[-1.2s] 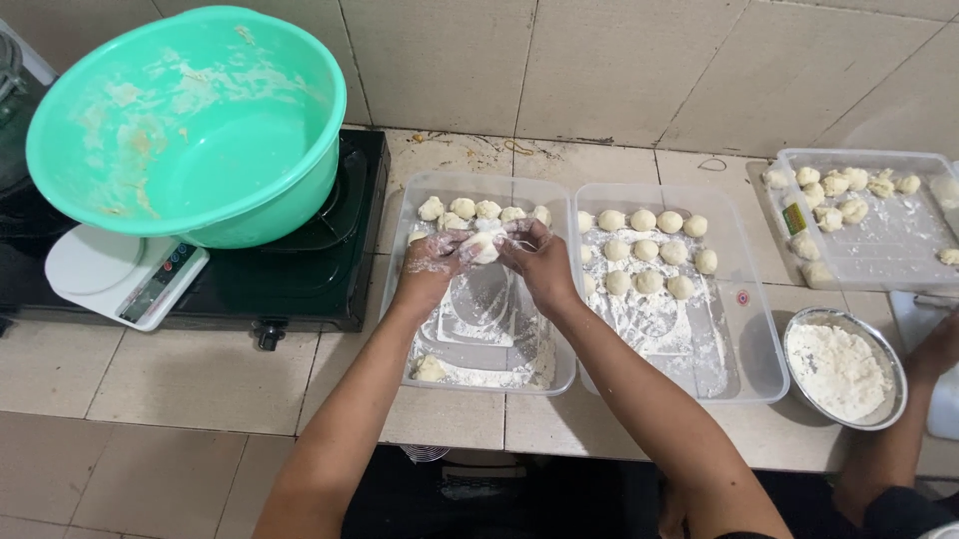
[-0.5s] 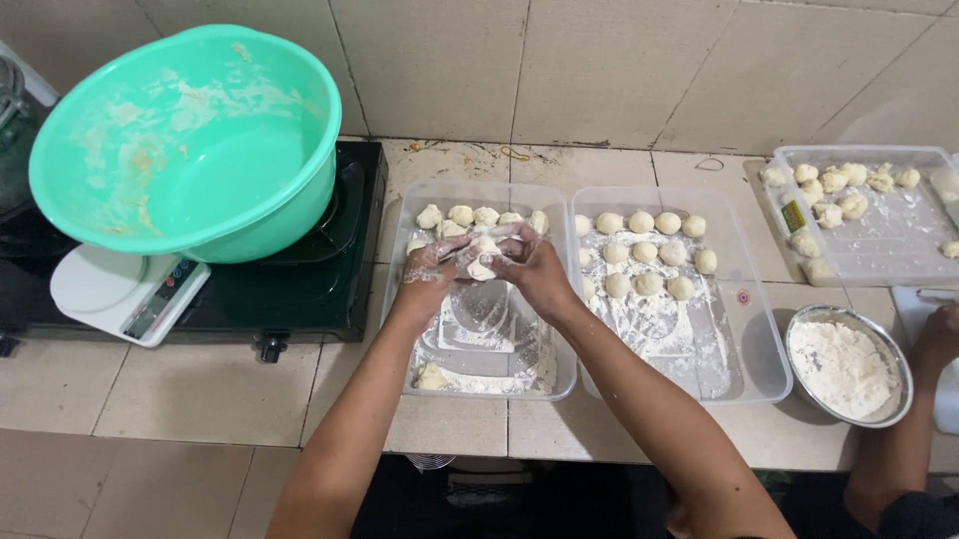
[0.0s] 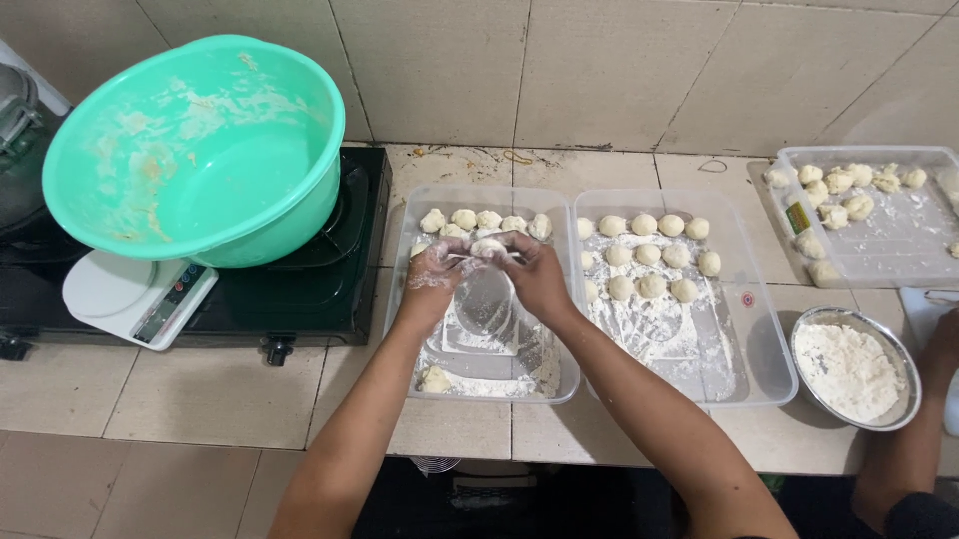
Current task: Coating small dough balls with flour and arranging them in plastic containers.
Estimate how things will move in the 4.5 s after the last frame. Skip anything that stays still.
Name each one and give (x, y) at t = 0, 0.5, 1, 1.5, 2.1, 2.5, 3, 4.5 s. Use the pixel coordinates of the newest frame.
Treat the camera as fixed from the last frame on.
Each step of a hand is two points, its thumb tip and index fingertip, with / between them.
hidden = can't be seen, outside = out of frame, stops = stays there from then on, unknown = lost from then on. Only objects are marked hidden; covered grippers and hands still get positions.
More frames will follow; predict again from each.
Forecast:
small floured dough ball: (487, 250) (480, 257) (490, 238) (479, 239) (493, 252) (480, 247) (483, 272) (474, 257)
left hand: (478, 261)/(471, 245) (473, 248)/(473, 237) (485, 240)/(477, 234) (478, 238)/(475, 221) (491, 243)/(492, 230) (470, 227)/(472, 231) (475, 256)/(477, 259) (467, 245)/(464, 266)
right hand: (486, 256)/(486, 245) (476, 269)/(482, 257) (492, 249)/(502, 224) (484, 260)/(487, 245) (504, 240)/(505, 234) (489, 253)/(488, 245) (492, 266)/(501, 256) (486, 269)/(478, 254)

